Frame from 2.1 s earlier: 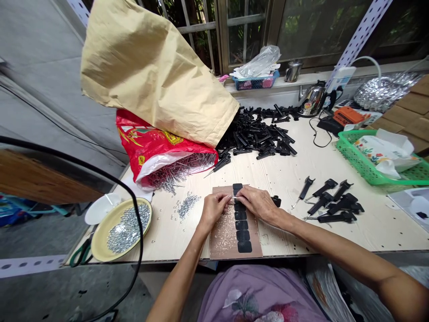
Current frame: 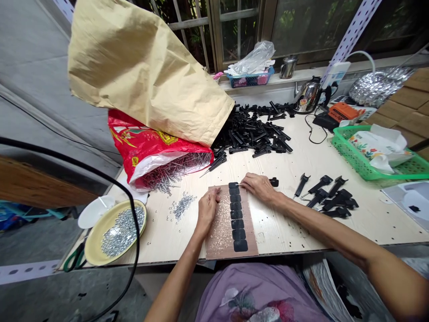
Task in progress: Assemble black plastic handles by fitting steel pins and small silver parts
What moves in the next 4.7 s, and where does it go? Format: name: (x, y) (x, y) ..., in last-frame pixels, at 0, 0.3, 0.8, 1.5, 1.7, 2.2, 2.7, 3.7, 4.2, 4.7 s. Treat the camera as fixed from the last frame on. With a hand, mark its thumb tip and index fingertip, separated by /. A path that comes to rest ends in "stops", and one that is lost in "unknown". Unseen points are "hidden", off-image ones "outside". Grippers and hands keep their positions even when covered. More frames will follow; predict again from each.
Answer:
black plastic handle with steel pin: (260, 183) (258, 185) (255, 196) (259, 192) (262, 190) (298, 182) stops
black plastic handle with steel pin: (218, 162) (218, 162) (218, 162) (218, 162) (218, 162) (218, 162) (221, 170) (235, 194) (239, 196) (239, 200)
left hand: (215, 190)/(222, 198) (217, 192)/(222, 201) (217, 191)/(221, 201) (217, 192)/(222, 198) (217, 192)/(222, 194) (208, 195)/(211, 192) (191, 202)/(193, 199) (198, 196)/(201, 194) (204, 197)/(207, 195) (206, 197)/(209, 197)
right hand: (243, 191)/(243, 194) (243, 199)/(242, 205) (241, 199)/(241, 204) (243, 194)/(239, 196) (250, 192)/(247, 194) (220, 175)/(221, 176) (210, 174)/(211, 175) (213, 196)/(209, 195) (215, 198)/(215, 196) (217, 198)/(217, 200)

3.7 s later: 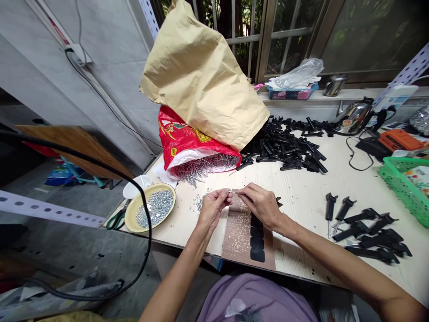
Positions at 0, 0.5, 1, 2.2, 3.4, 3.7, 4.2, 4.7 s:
black plastic handle with steel pin: (263, 199) (265, 202) (265, 206) (286, 193) (305, 192) (318, 201) stops
black plastic handle with steel pin: (246, 163) (246, 163) (246, 163) (246, 163) (246, 163) (247, 164) (255, 171) (260, 191)
left hand: (229, 191)/(230, 191) (233, 194)/(234, 194) (235, 194)/(236, 196) (241, 195)/(242, 191) (239, 195)/(242, 192) (216, 195)/(218, 191) (210, 189)/(211, 193) (226, 185)/(225, 186)
right hand: (241, 196)/(237, 193) (243, 197)/(242, 196) (244, 198)/(243, 200) (270, 199)/(268, 204) (283, 195)/(286, 197) (236, 174)/(234, 175) (243, 171)/(239, 170) (240, 190)/(232, 186)

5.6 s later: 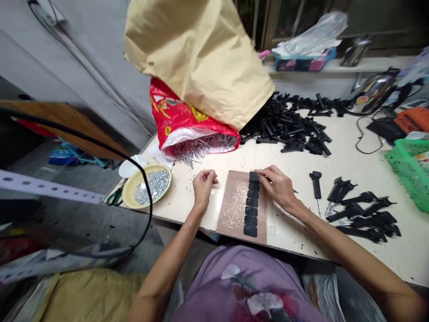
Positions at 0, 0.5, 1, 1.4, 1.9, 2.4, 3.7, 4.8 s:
black plastic handle with steel pin: (278, 183) (275, 194) (268, 195) (247, 196) (260, 193) (265, 193) (265, 195) (270, 194)
left hand: (215, 172)/(214, 173) (192, 188)/(194, 186) (195, 205)/(199, 203) (214, 187)/(216, 187) (229, 181)/(230, 183) (231, 182)/(231, 182) (233, 184)/(234, 188) (237, 183)/(235, 190)
right hand: (261, 177)/(255, 172) (264, 191)/(259, 185) (256, 193)/(251, 186) (235, 192)/(228, 188) (241, 189)/(236, 186) (242, 187)/(240, 188) (243, 189)/(242, 190) (250, 190)/(248, 192)

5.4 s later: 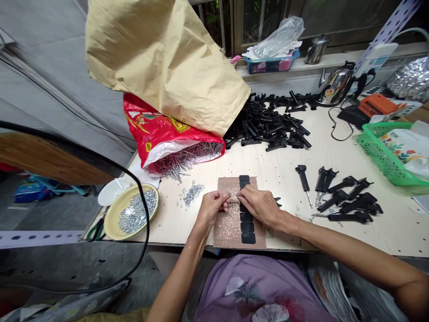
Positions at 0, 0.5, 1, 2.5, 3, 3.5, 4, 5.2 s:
black plastic handle with steel pin: (263, 199) (270, 197) (276, 183) (289, 192) (340, 169) hidden hidden hidden
bunch of black plastic handles: hidden hidden hidden hidden hidden hidden (248, 153) (263, 149)
left hand: (231, 192)/(230, 199) (236, 190)/(238, 196) unknown
right hand: (241, 196)/(240, 199) (249, 195)/(246, 195) (258, 186)/(257, 188) (271, 190)/(271, 194) (312, 167)/(317, 171) (272, 150)/(269, 151) (294, 131)/(294, 128) (299, 134)/(300, 134)

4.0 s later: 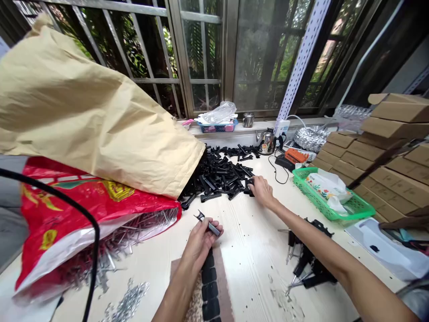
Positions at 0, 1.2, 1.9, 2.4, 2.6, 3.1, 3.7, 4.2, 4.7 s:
bunch of black plastic handles: (209, 224) (225, 214) (223, 213) (224, 223) (194, 249) outside outside outside outside
left hand: (212, 219)/(212, 221) (237, 210)/(236, 208) (236, 211)/(233, 207) (236, 229)/(231, 218) (215, 251)/(211, 235) outside/(132, 300) outside/(120, 310) outside/(122, 317) outside
right hand: (250, 186)/(250, 183) (255, 187)/(256, 187) (254, 190)/(250, 192) (237, 231)/(230, 220) (211, 265)/(198, 247) (157, 225)/(151, 226) (148, 254)/(149, 252) (75, 320)/(89, 300) (107, 309)/(99, 290)

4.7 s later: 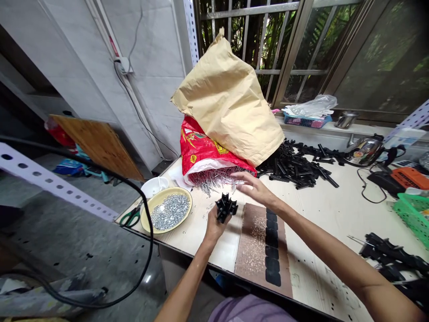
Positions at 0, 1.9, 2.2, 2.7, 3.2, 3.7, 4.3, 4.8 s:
bunch of black plastic handles: (226, 207) (215, 201) (223, 200) (227, 203) (224, 204) (222, 196) stops
left hand: (233, 214)/(230, 208) (226, 205)/(222, 203) (224, 207)/(224, 203) (225, 209)/(227, 201) (224, 207)/(223, 204) (228, 202)/(225, 202) (236, 200)/(234, 197) (236, 200)/(234, 197)
right hand: (236, 188)/(231, 180) (242, 184)/(243, 185) (255, 178)/(251, 178) (236, 189)/(232, 185) (236, 185)/(239, 192) (250, 176)/(248, 178) (249, 176)/(247, 175) (241, 174)/(241, 172)

